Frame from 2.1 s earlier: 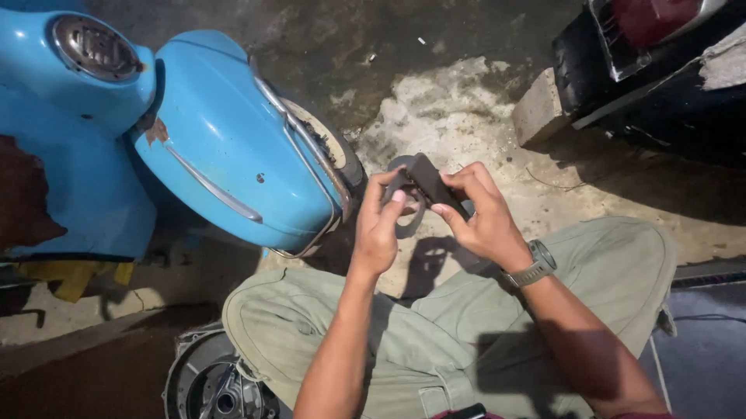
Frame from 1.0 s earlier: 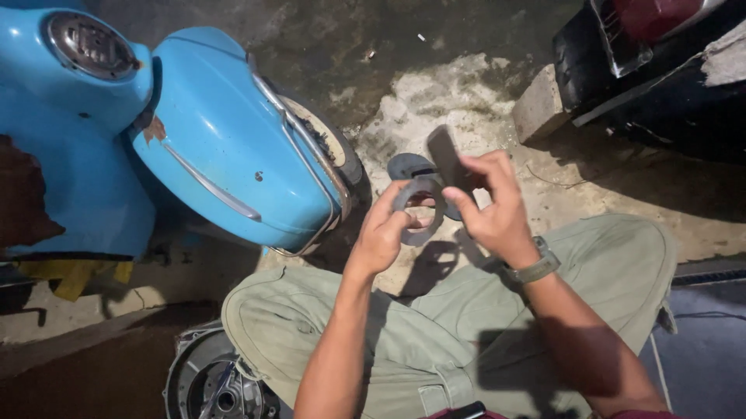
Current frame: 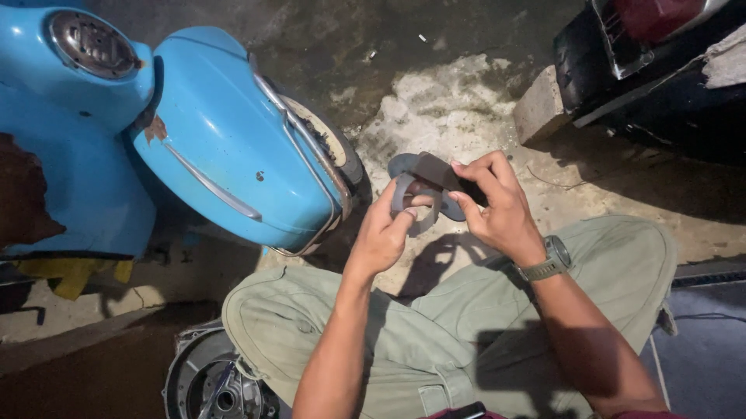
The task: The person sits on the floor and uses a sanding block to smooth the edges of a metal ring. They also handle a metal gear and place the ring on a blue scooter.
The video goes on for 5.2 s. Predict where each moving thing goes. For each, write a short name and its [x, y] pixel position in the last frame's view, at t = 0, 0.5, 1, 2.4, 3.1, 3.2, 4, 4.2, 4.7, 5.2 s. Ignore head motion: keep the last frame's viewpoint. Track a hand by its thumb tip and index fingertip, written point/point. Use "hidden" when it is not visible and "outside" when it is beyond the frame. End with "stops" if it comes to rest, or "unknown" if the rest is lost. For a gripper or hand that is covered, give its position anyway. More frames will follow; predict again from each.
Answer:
dark wire brush (sanding block): [445, 177] [443, 178] [445, 179] [446, 181] [445, 183] [439, 186] [434, 190] [442, 185] [436, 190] [445, 183]
flat metal ring plate: [415, 204] [427, 210] stops
left hand: [408, 215]/[421, 189] [423, 226]/[436, 205] [419, 226]/[437, 204] [422, 229]/[437, 205] [423, 229]/[437, 204] [423, 229]/[437, 203] [420, 228]/[434, 208] [421, 229]/[438, 201] [421, 229]/[432, 215] [420, 229]/[438, 202]
right hand: [450, 193]/[451, 168] [447, 194]/[449, 171] [450, 191]/[451, 172] [458, 184]/[452, 172] [456, 187]/[449, 174] [452, 191]/[444, 179] [447, 195]/[438, 182] [456, 192]/[449, 177] [449, 196]/[440, 183] [458, 190]/[452, 175]

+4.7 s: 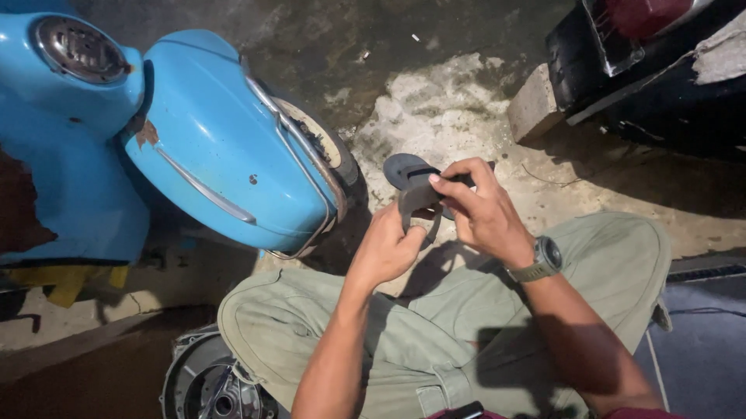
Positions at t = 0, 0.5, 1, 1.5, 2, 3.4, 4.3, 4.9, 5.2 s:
dark wire brush (sanding block): [429, 192] [437, 184] [429, 189] [464, 201] [329, 299] [366, 264] [549, 162] [537, 128] [528, 116]
flat metal ring plate: [420, 218] [419, 217] [420, 213] [382, 246] [272, 315] [330, 253] [522, 134] [520, 102] [511, 92]
round metal gear hub: hidden hidden hidden hidden outside hidden [360, 310] [463, 173] [461, 162]
left hand: [415, 231]/[425, 216] [413, 231]/[430, 203] [411, 226]/[428, 196] [371, 254]/[379, 222] [212, 347]/[225, 306] [247, 381]/[222, 363] [418, 335]/[343, 234] [464, 203]/[449, 159] [457, 190]/[448, 149]
right hand: [441, 198]/[432, 185] [451, 191]/[444, 177] [441, 197]/[432, 183] [473, 224]/[475, 182] [352, 318]/[315, 282] [385, 281]/[354, 240] [561, 171]/[555, 138] [541, 123]/[544, 102] [530, 114]/[534, 93]

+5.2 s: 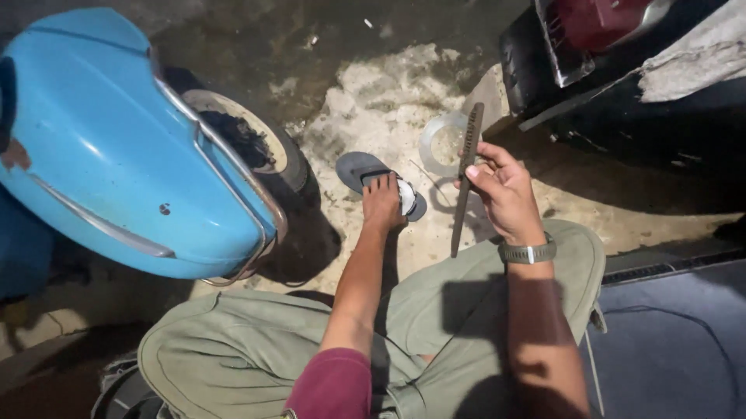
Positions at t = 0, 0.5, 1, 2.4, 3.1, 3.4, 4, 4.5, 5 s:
dark wire brush (sanding block): [467, 172] [444, 162] [440, 164] [137, 239] [122, 238] [126, 223] [115, 226] [281, 204] [407, 203]
flat metal ring plate: [449, 144] [429, 137] [426, 138] [157, 168] [148, 191] [133, 189] [132, 177] stops
flat metal ring plate: hidden hidden hidden [91, 388] [93, 337] [93, 313] [98, 307] [209, 329] [319, 235]
round metal gear hub: [403, 197] [390, 189] [386, 186] [395, 207] stops
left hand: [403, 221]/[391, 175] [389, 209]/[376, 163] [393, 206]/[370, 157] [11, 368]/[69, 346] [24, 299]/[47, 287] [19, 283]/[46, 273] [15, 280]/[42, 270] [175, 320]/[182, 287] [258, 222]/[291, 206]
right hand: [470, 172]/[474, 145] [448, 161]/[452, 137] [445, 162]/[450, 139] [137, 248]/[113, 199] [125, 253]/[109, 212] [114, 238]/[106, 189] [108, 242]/[105, 194] [276, 206]/[275, 158] [405, 220]/[414, 175]

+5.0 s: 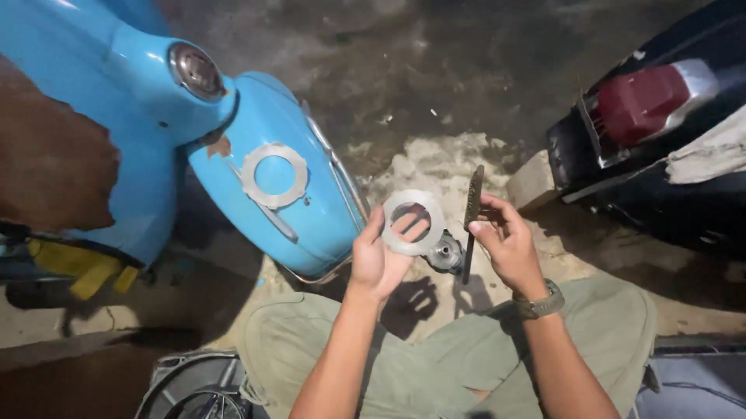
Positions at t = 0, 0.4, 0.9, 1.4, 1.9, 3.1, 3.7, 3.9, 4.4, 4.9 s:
dark wire brush (sanding block): [472, 219] [467, 215] [459, 218] [462, 220] [467, 218] [466, 224] [461, 224] [460, 225] [457, 225] [465, 221]
flat metal ring plate: [411, 222] [416, 225] [436, 243] [440, 246] [437, 246] [443, 250] [442, 250] [443, 249] [440, 248] [437, 247]
left hand: [375, 204]/[396, 199] [375, 203]/[404, 198] [412, 225]/[432, 212] [418, 221]/[440, 216] [409, 222]/[433, 219] [421, 226]/[446, 221] [418, 223]/[444, 220] [422, 224]/[445, 221] [417, 222]/[442, 220] [413, 221]/[438, 219]
right hand: [470, 229]/[480, 200] [462, 228]/[471, 200] [461, 233]/[464, 208] [463, 233]/[465, 210] [469, 233]/[471, 210] [466, 237]/[471, 215] [462, 236]/[466, 218] [463, 237]/[466, 219] [459, 238]/[462, 218] [465, 235]/[470, 216]

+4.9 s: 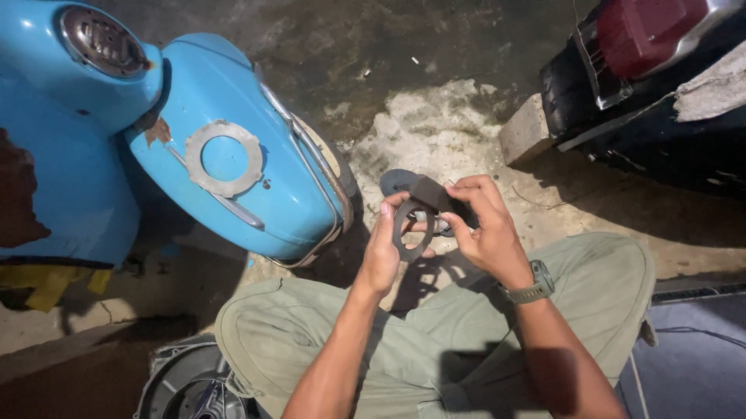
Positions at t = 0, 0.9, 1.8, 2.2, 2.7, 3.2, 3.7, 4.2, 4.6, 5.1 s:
dark wire brush (sanding block): [441, 198] [429, 205] [441, 199] [437, 202] [432, 205] [436, 203] [425, 207] [438, 200] [436, 201] [418, 214]
left hand: [381, 203]/[413, 195] [397, 209]/[421, 197] [397, 209]/[420, 206] [400, 209]/[423, 208] [399, 213]/[423, 207] [399, 208]/[424, 207] [399, 213]/[424, 213] [398, 209]/[421, 207] [397, 212]/[421, 207] [403, 213]/[427, 210]
right hand: [442, 213]/[445, 191] [434, 219]/[434, 197] [443, 211]/[446, 192] [442, 213]/[443, 196] [439, 214]/[439, 198] [441, 213]/[443, 198] [433, 216]/[434, 202] [442, 211]/[444, 195] [442, 210]/[443, 197] [428, 222]/[428, 209]

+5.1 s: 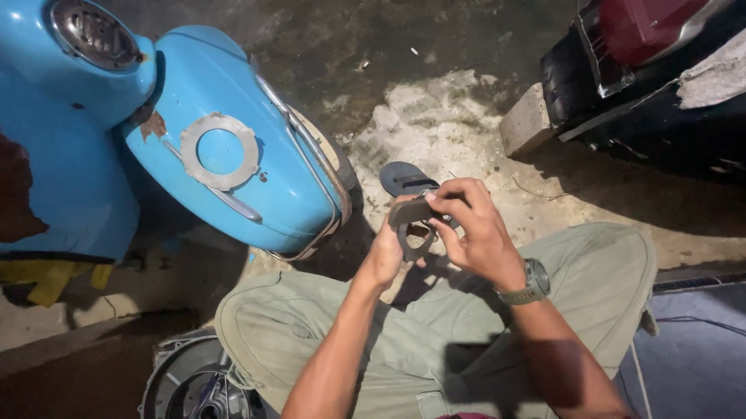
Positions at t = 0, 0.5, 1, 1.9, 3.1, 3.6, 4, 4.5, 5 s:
dark wire brush (sanding block): [418, 209] [431, 199] [431, 201] [426, 209] [435, 203] [430, 202] [439, 197] [422, 211] [430, 203]
right hand: [428, 218]/[428, 204] [439, 206]/[439, 193] [438, 210]/[439, 194] [436, 215]/[434, 199] [442, 211]/[441, 195] [439, 211]/[439, 196] [445, 207]/[445, 192] [432, 218]/[431, 204] [440, 210]/[439, 196]

